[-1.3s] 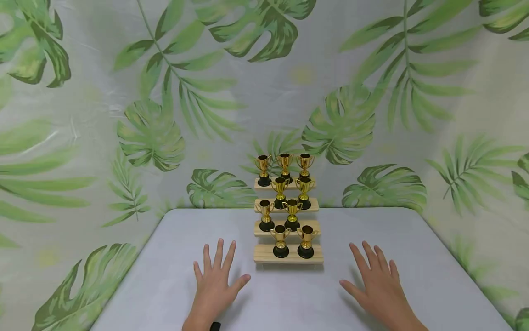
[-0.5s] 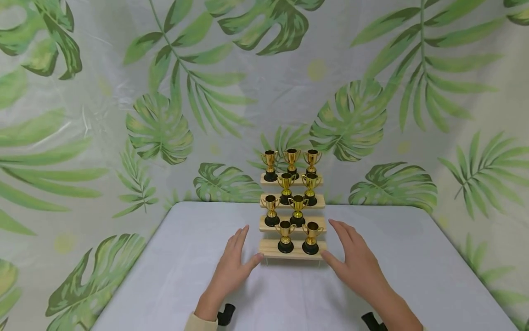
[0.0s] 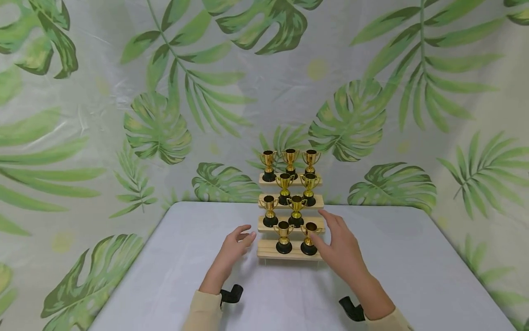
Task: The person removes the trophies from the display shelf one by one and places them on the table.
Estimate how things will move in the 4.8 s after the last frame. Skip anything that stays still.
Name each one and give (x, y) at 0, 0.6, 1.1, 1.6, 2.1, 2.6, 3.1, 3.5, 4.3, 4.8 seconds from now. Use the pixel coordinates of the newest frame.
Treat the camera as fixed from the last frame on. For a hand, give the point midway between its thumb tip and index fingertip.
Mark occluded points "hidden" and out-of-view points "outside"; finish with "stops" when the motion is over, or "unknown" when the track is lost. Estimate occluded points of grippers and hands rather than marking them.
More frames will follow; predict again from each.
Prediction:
small gold trophy with black base: (309, 239) (309, 239) (310, 238) (310, 238) (312, 236) (318, 233) (328, 229) (336, 227) (342, 225) (342, 226)
left hand: (258, 227) (264, 234) (268, 240) stops
right hand: (317, 221) (312, 223) (309, 225) (310, 226) (313, 224) (319, 220) (329, 217) (337, 214) (343, 212) (344, 214)

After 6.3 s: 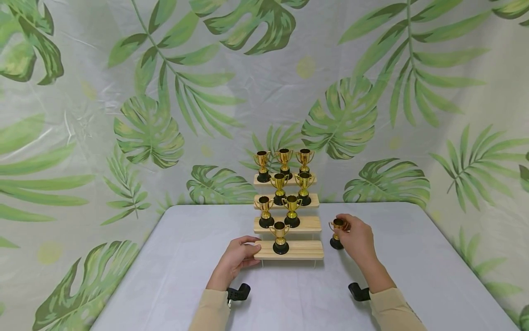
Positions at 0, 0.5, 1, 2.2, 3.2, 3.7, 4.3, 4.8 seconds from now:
right hand: (338, 222) (339, 223) (341, 224) (342, 222) (344, 215) (334, 216) (314, 223) (301, 228)

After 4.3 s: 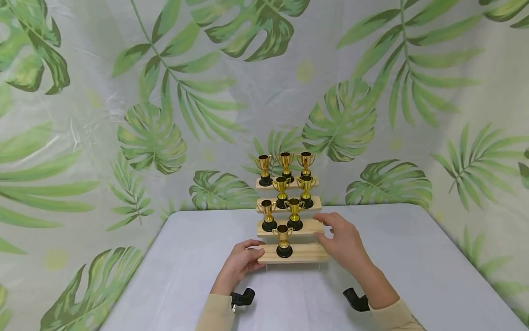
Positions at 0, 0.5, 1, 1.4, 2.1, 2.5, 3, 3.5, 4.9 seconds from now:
small gold trophy with black base: (283, 241) (283, 241) (283, 241) (283, 241) (284, 241) (283, 241) (283, 241) (285, 239) (302, 228)
right hand: (316, 225) (304, 230) (299, 232) (297, 233) (287, 228) (282, 228) (282, 228) (284, 227) (302, 217)

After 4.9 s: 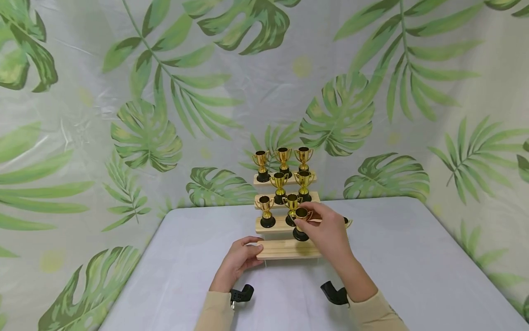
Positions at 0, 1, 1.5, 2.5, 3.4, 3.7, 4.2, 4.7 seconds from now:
small gold trophy with black base: (301, 224) (321, 214) (334, 210) (361, 207) (366, 214) (365, 218) (362, 222) (359, 227)
right hand: (300, 213) (320, 203) (332, 199) (358, 195) (366, 203) (365, 206) (363, 210) (361, 216)

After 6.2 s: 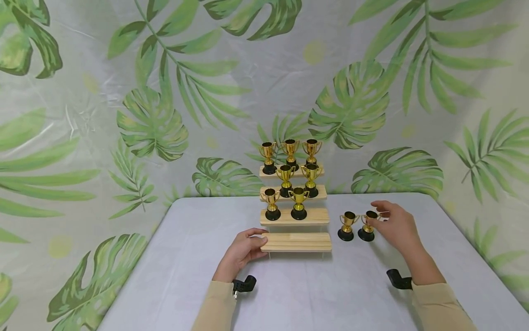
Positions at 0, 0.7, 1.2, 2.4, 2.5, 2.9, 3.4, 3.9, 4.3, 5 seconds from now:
right hand: (371, 211) (369, 207) (359, 205) (324, 197) (321, 196) (312, 193) (303, 193) (296, 194) (295, 194) (298, 197)

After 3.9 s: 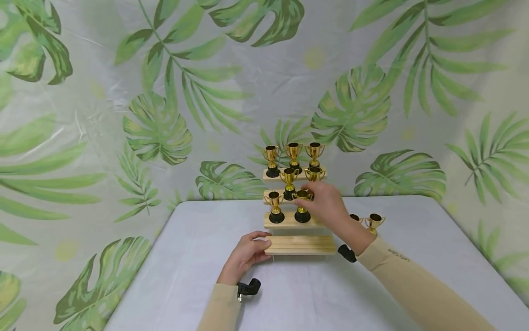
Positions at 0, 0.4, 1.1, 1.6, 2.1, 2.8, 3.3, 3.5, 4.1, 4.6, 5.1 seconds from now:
small yellow-gold trophy with black base: (303, 207) (301, 207) (302, 208) (306, 209) (313, 210) (334, 211) (350, 215) (354, 219) (358, 230) (357, 235) (355, 243)
right hand: (299, 196) (299, 196) (302, 200) (304, 200) (311, 201) (331, 201) (349, 205) (353, 209) (358, 218) (358, 223) (355, 230)

